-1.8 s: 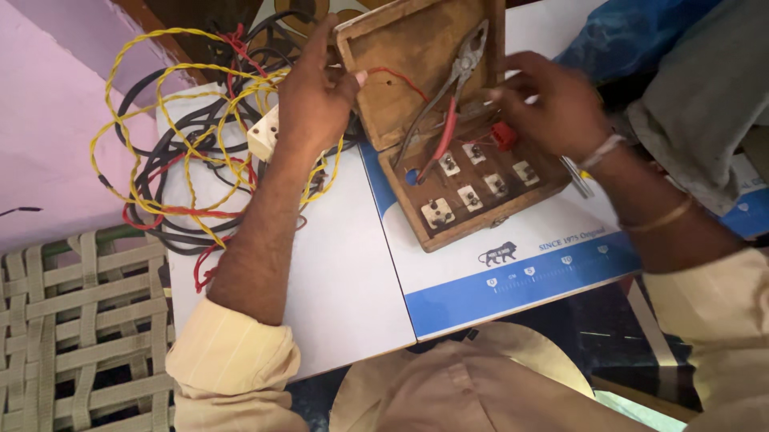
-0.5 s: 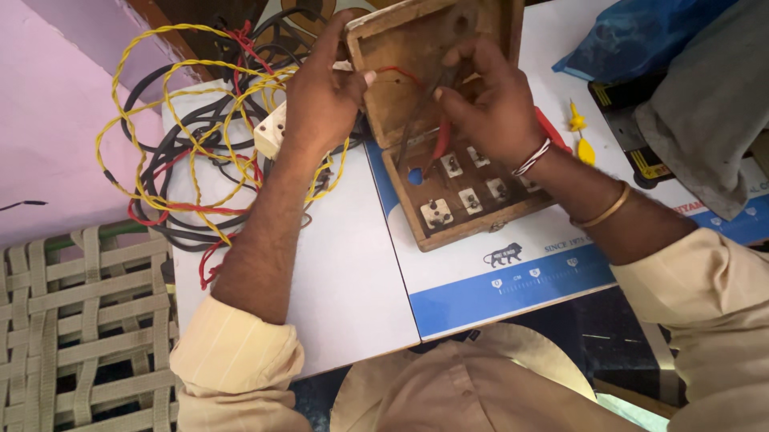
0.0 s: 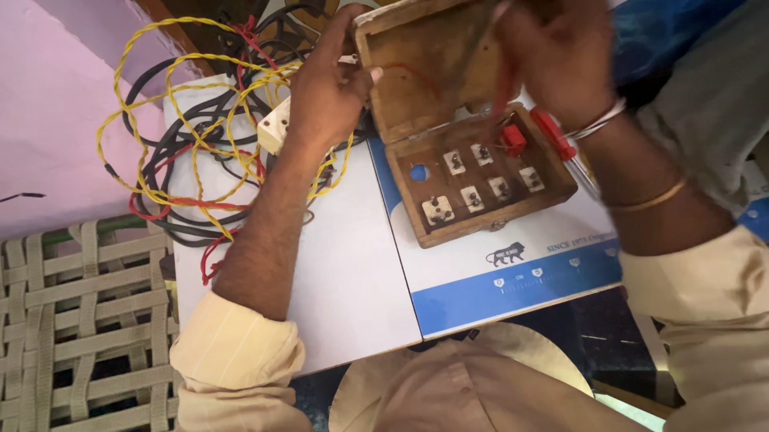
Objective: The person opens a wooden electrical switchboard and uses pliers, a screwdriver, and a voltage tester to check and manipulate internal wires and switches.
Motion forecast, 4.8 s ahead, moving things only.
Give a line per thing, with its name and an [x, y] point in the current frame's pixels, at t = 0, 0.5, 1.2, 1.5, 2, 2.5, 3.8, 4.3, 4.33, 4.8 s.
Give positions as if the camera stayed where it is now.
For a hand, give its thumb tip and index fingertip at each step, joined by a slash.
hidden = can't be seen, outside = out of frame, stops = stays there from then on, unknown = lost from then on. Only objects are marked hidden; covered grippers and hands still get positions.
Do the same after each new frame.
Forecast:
red-handled pliers: [493, 60] [566, 70] [550, 91] [546, 86] [558, 60] [554, 69] [565, 83] stops
yellow voltage tester: [589, 145] [589, 145] [589, 145] [589, 145] [589, 145] [589, 145] [428, 89] stops
left hand: [376, 75]/[353, 4] [376, 77]/[359, 6] [379, 79]/[362, 6] [379, 78]/[361, 5] [379, 77]/[363, 4] [380, 78]/[364, 4] [386, 78]/[369, 5] [387, 84]/[372, 9] [386, 85]/[372, 11] [392, 89]/[382, 20]
right hand: [510, 26]/[508, 20] [558, 37]/[550, 15] [513, 49]/[514, 26] [512, 48]/[515, 29] [549, 40]/[545, 16] [551, 55]/[548, 44] [425, 99]/[435, 70] [417, 92]/[429, 63] [417, 93]/[430, 64] [420, 100]/[440, 74]

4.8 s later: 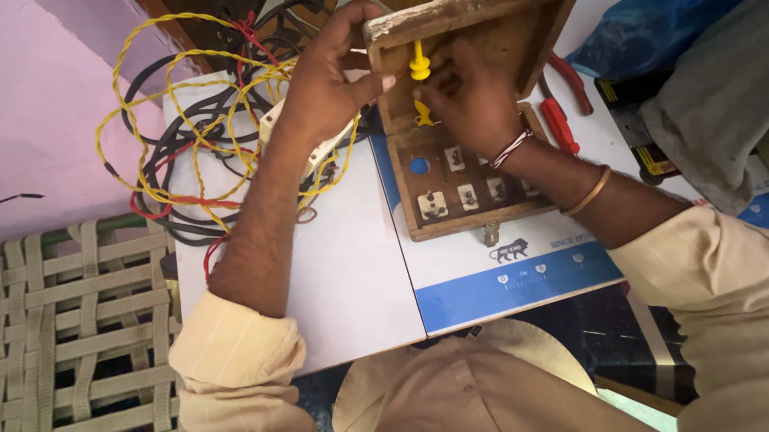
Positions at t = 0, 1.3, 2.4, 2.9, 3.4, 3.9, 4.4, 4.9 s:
hinged wooden switchboard box: [459, 122] [468, 121] [471, 123] [472, 127] [472, 130] [468, 120] [458, 123] [455, 122]
yellow voltage tester: [421, 84] [436, 99] [430, 106] [431, 109] [433, 116] [428, 118] [420, 125] [424, 100]
left hand: [390, 82]/[380, 12] [396, 103]/[392, 37] [397, 120]/[405, 47] [396, 133]/[407, 60] [398, 145]/[418, 74] [396, 101]/[395, 24] [389, 83]/[380, 0] [382, 82]/[368, 3]
right hand: [419, 94]/[439, 68] [437, 107]/[453, 78] [439, 110]/[449, 83] [434, 116]/[454, 91] [437, 124]/[454, 106] [432, 124]/[436, 92] [426, 128]/[423, 97] [434, 109]/[429, 78]

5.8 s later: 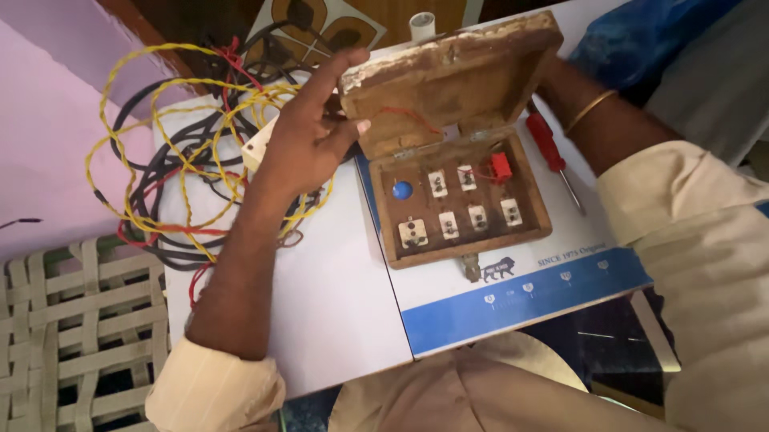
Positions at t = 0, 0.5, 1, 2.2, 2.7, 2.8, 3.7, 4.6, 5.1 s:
hinged wooden switchboard box: [451, 144] [459, 140] [460, 146] [446, 148] [437, 163] [439, 161] [437, 158] [432, 150] [430, 147]
yellow voltage tester: [436, 65] [453, 33] hidden [559, 19] [509, 17] [510, 17] [504, 26] [512, 28] [539, 58]
white socket box with cord: [264, 146] [264, 146] [264, 146] [322, 122] [336, 144] [335, 136] [338, 127] [322, 119] hidden
white bulb holder: [422, 28] [436, 37] hidden [521, 101] stops
left hand: [362, 126]/[358, 52] [374, 130]/[375, 63] [376, 135]/[379, 66] [333, 166]/[305, 88] [358, 169]/[342, 92] [344, 169]/[328, 92] [347, 162]/[324, 80] [358, 119]/[314, 59] [355, 107]/[317, 62]
right hand: [469, 55]/[466, 37] [441, 64]/[437, 22] [492, 69]/[490, 50] [512, 43]/[507, 19] [473, 30]/[472, 17] [471, 28]/[467, 20] [459, 33]/[478, 11] [470, 21]/[486, 15] [539, 17]/[528, 25]

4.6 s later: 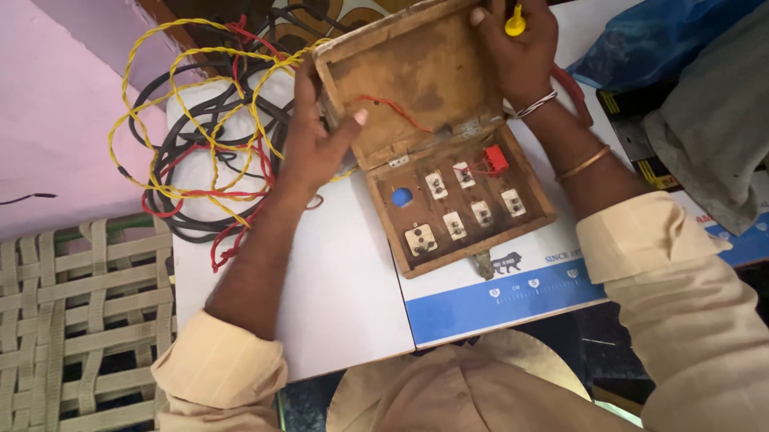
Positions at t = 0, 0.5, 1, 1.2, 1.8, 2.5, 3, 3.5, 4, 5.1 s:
yellow voltage tester: [515, 23] [543, 54] [518, 116] [512, 95] [526, 163] stops
red-handled screwdriver: [565, 159] [565, 159] [565, 159] [565, 159] [565, 159] [593, 97] [531, 95] [541, 78] [510, 134] [439, 145]
short red wire: [395, 108] [395, 108] [395, 108] [395, 108] [395, 108] [395, 108] [395, 108] [395, 108] [395, 108] [383, 136]
left hand: [360, 113]/[318, 52] [358, 102]/[321, 55] [356, 100]/[317, 49] [357, 100]/[316, 47] [360, 98]/[320, 46] [362, 100]/[321, 48] [362, 100]/[321, 50] [352, 96]/[304, 55] [357, 95]/[308, 55] [360, 96]/[312, 54]
right hand: [476, 15]/[493, 9] [547, 11]/[536, 20] [511, 104]/[500, 79] [510, 96]/[495, 70] [544, 122]/[542, 108] [595, 63]/[568, 58] [498, 89]/[520, 34] [503, 85]/[517, 74] [494, 156]/[490, 147] [440, 155]/[433, 137]

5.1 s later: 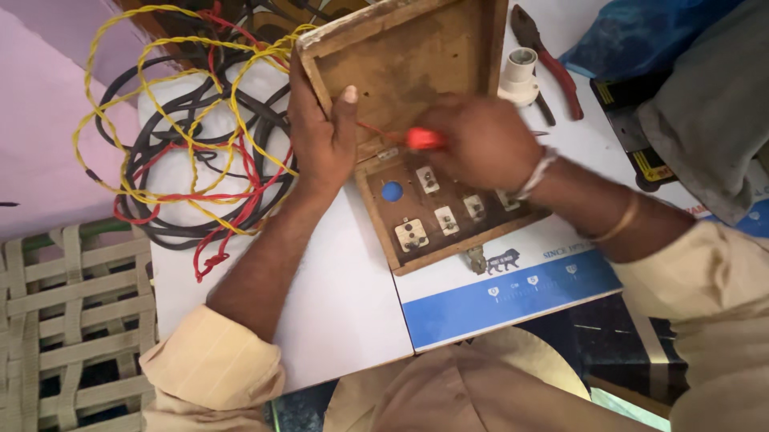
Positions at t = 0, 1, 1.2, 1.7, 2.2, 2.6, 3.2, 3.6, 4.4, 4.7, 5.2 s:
red-handled screwdriver: [433, 139] [474, 105] [483, 105] [473, 129] [488, 131] [517, 137] [532, 131] [506, 160] [494, 174] [548, 102] [526, 45]
short red wire: [379, 131] [432, 106] [442, 103] [423, 149] [436, 148] [461, 143] [460, 132] [442, 176] [428, 187] [440, 187] [440, 187]
left hand: [350, 89]/[298, 44] [326, 96]/[294, 44] [327, 95]/[295, 44] [326, 93]/[293, 40] [335, 86]/[302, 40] [331, 81]/[301, 36] [329, 87]/[297, 44] [331, 87]/[299, 46] [339, 86]/[305, 40] [339, 80]/[302, 34] [341, 68]/[288, 27]
right hand: [432, 150]/[425, 131] [451, 137]/[442, 122] [461, 139]/[452, 123] [462, 158]/[455, 145] [476, 156]/[467, 141] [495, 159]/[494, 147] [501, 153]/[493, 142] [480, 176]/[478, 164] [476, 180]/[470, 162] [510, 107]/[516, 99] [489, 50]/[499, 47]

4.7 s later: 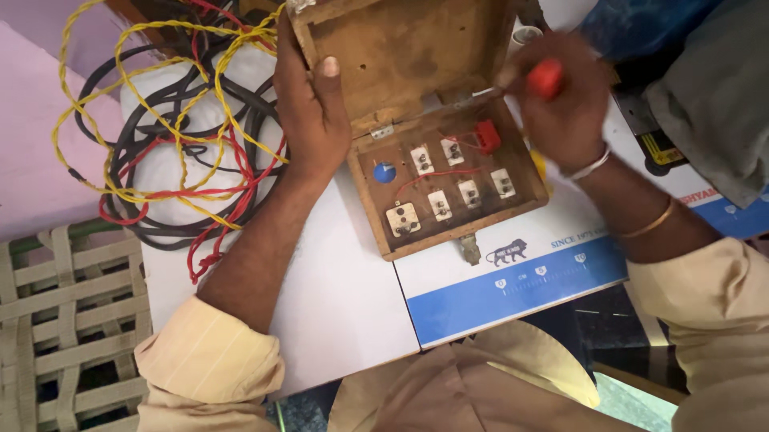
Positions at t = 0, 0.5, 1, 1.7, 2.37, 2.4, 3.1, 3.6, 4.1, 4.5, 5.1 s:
red-handled screwdriver: [546, 79] [522, 21] [519, 29] [521, 36] [523, 35] [523, 35] [511, 38] [508, 35] [509, 32] [505, 32] [559, 25]
short red wire: [435, 174] [435, 174] [441, 173] [441, 173] [448, 125] [453, 117] [436, 61] [435, 67] [432, 78] [436, 107] [424, 88]
left hand: [329, 63]/[289, 16] [330, 52]/[274, 10] [393, 182]/[396, 182] [390, 187]/[389, 188] [412, 140]/[414, 123] [409, 136]/[413, 121] [385, 118]/[405, 93] [380, 97]/[376, 71] [359, 75]/[369, 61] [375, 93]/[385, 83] [368, 83]/[382, 67]
right hand: [507, 88]/[513, 80] [484, 31]/[494, 28] [483, 38]/[499, 42] [482, 41]/[503, 48] [485, 40]/[504, 46] [486, 41]/[504, 46] [479, 53]/[494, 41] [476, 48]/[482, 20] [477, 45]/[487, 31] [474, 41]/[492, 33] [538, 52]/[539, 32]

